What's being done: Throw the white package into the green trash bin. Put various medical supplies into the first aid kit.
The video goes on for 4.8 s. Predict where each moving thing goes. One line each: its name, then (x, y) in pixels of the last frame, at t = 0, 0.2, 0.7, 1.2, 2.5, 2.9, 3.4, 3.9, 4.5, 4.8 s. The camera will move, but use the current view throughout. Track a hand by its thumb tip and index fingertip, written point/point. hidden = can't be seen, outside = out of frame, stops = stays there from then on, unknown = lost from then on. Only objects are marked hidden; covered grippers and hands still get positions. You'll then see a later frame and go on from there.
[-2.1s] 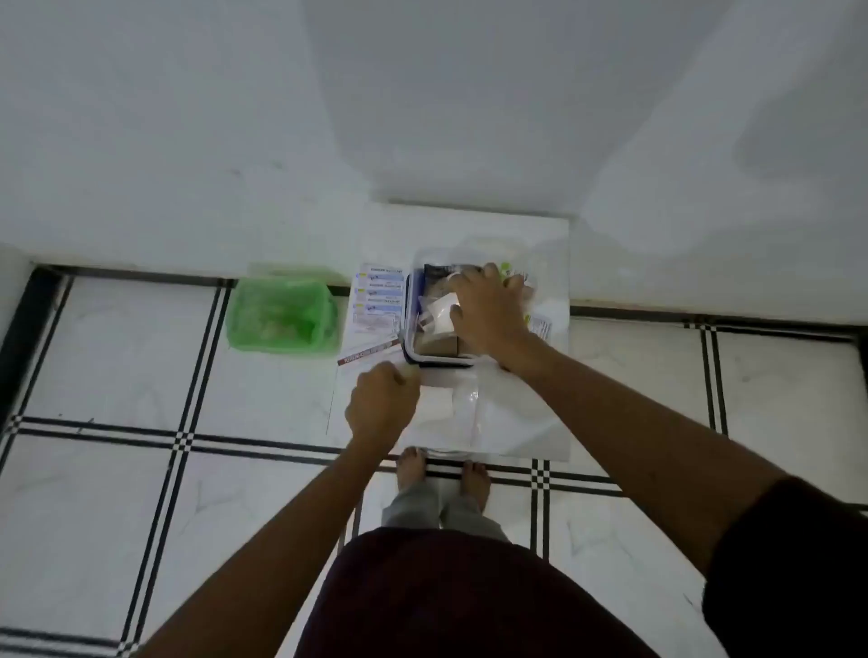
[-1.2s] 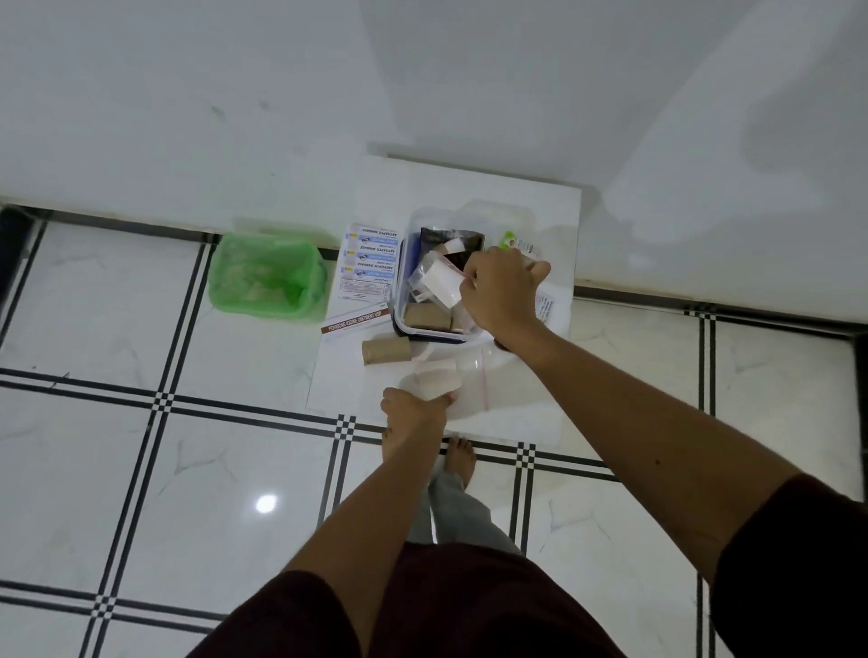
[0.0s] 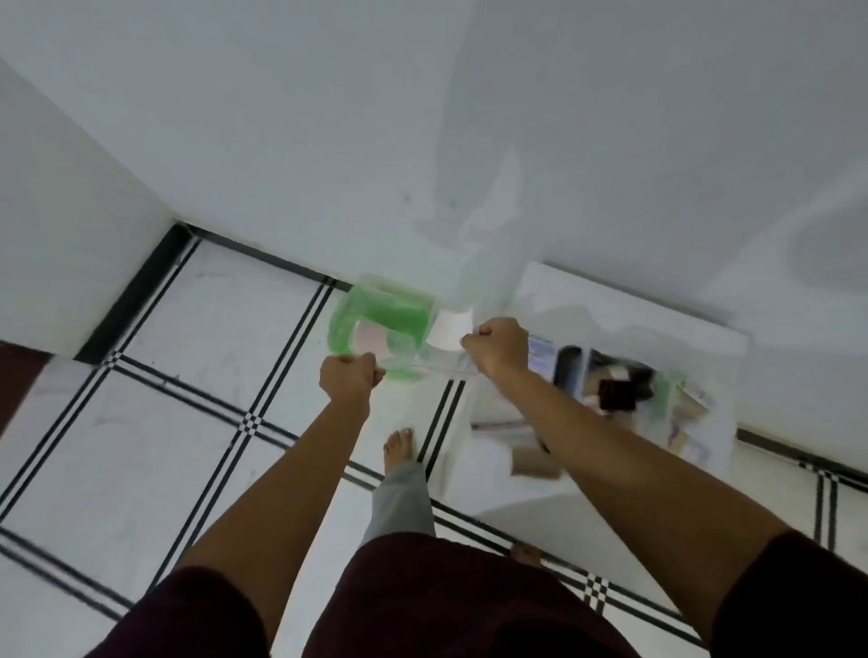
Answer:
white gauze package: (450, 330) (420, 332) (398, 354) (397, 335) stops
clear plastic bag with pale pad: (377, 342) (339, 318) (351, 314) (373, 306) hidden hidden hidden hidden hidden hidden
tan bandage roll: (536, 463) (536, 463) (536, 463) (536, 463) (536, 463) (541, 461) (527, 446) (630, 460) (610, 456) (605, 449)
brown bottle with green label: hidden hidden hidden hidden hidden (659, 473) (686, 479) (676, 394) (606, 418) (608, 420)
narrow white and red ointment box: (500, 427) (500, 427) (500, 427) (500, 427) (500, 427) (500, 427) (500, 427) (500, 427) (500, 427) (515, 417)
left hand: (372, 366)/(369, 365) (335, 335)/(321, 328) (346, 322)/(337, 318) (363, 319)/(362, 312) (539, 486)/(548, 457) (521, 466)/(530, 449) (510, 466)/(515, 441) (627, 471)/(634, 436) (603, 457)/(604, 455) (547, 428)/(549, 412)
right hand: (470, 345)/(484, 347) (420, 322)/(425, 322) (391, 330)/(392, 336) (401, 328)/(400, 333) (686, 471)/(686, 442) (668, 494)/(661, 482) (675, 498)/(696, 475) (669, 415)/(673, 377) (621, 425)/(611, 401) (627, 422)/(617, 402)

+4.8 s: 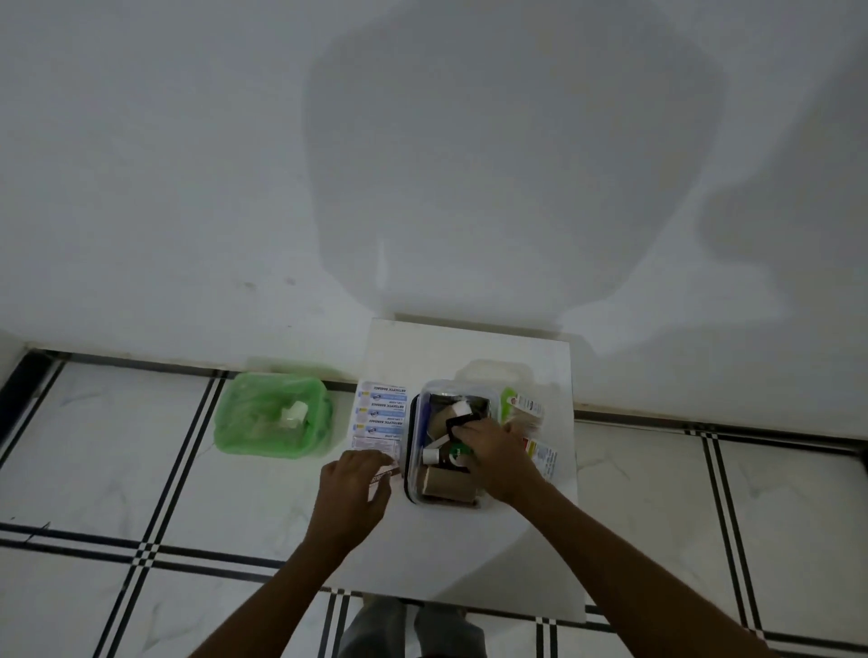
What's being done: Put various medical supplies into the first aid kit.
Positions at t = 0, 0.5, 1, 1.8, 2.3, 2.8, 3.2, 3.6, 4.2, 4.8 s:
narrow white and red ointment box: (381, 475) (387, 471) (386, 416) (435, 416) (442, 427) (438, 419) stops
cotton swab jar with green lid: (521, 410) (519, 403) (511, 377) (462, 413) (465, 415) stops
silver pill blister pack: (540, 457) (540, 457) (540, 457) (540, 457) (540, 457) (524, 446) (521, 449) (525, 442) (459, 458) (460, 472)
strip of adhesive bandages: (378, 419) (378, 419) (378, 419) (378, 419) (378, 419) (390, 417) (391, 422) (396, 420) (374, 417) (441, 446)
left hand: (386, 483)/(390, 466) (369, 513)/(372, 487) (396, 428)/(387, 415) (443, 418)/(440, 402) (442, 463)/(445, 392) (394, 430)/(391, 378) (391, 439)/(390, 380) (381, 418)/(382, 409) (360, 415)/(354, 423) (419, 426)/(414, 431)
right hand: (465, 454)/(456, 436) (522, 422)/(522, 406) (511, 407)/(516, 365) (469, 449)/(470, 413) (471, 460)/(470, 419) (529, 458)/(528, 424) (518, 469)/(524, 431) (528, 441)/(529, 442) (460, 480)/(465, 460) (452, 475)/(469, 444)

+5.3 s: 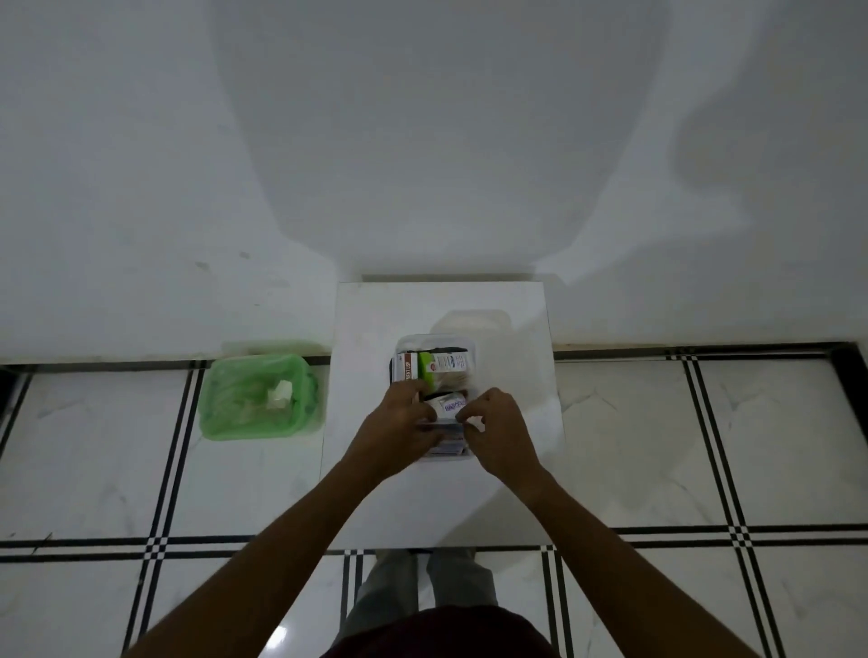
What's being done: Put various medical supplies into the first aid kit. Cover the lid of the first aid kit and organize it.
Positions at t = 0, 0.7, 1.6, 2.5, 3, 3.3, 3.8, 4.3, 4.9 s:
strip of adhesive bandages: (446, 415) (435, 391) (435, 391) hidden hidden hidden hidden hidden hidden
clear plastic first aid box: (437, 396) (438, 397) (403, 380) (431, 394) (428, 390) (429, 389) stops
black lid with first aid label: (392, 372) (392, 372) (447, 400) (432, 380) (423, 379) (425, 374) (428, 370) (427, 364) (426, 358)
left hand: (440, 437)/(431, 422) (402, 419)/(392, 430) (365, 413)/(359, 424) (375, 381)/(386, 393) (390, 379)/(388, 368) (393, 378)/(385, 375) (397, 373)/(388, 370) (404, 353)/(386, 322) (405, 347)/(387, 321)
right hand: (462, 425)/(462, 416) (486, 423)/(487, 415) (463, 424)/(481, 435) (389, 428)/(401, 395) (459, 373)/(470, 376) (464, 371)/(469, 388) (471, 370)/(465, 396) (470, 344)/(462, 366) (469, 336)/(464, 349)

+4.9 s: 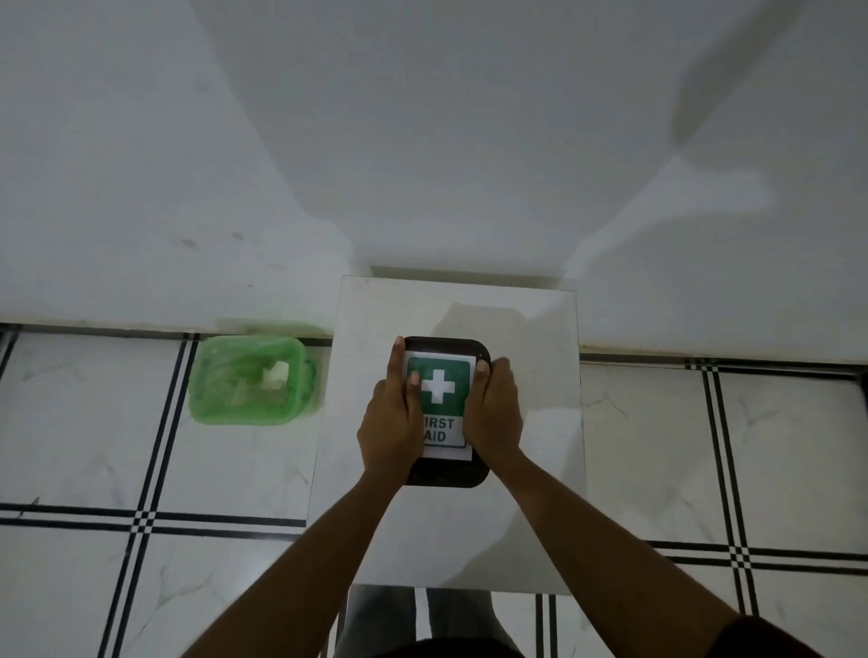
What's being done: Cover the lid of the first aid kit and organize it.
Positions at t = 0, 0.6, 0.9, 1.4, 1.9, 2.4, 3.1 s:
left hand: (414, 374)/(394, 339) (416, 372)/(396, 341) (404, 369)/(396, 341) (404, 327)/(410, 352) (406, 326)/(405, 358) (402, 342)/(393, 333) (436, 407)/(425, 362)
right hand: (488, 362)/(480, 373) (478, 331)/(476, 357) (478, 332)/(474, 352) (475, 337)/(476, 360) (475, 335)/(478, 360) (481, 339)/(480, 349) (457, 399)/(480, 361)

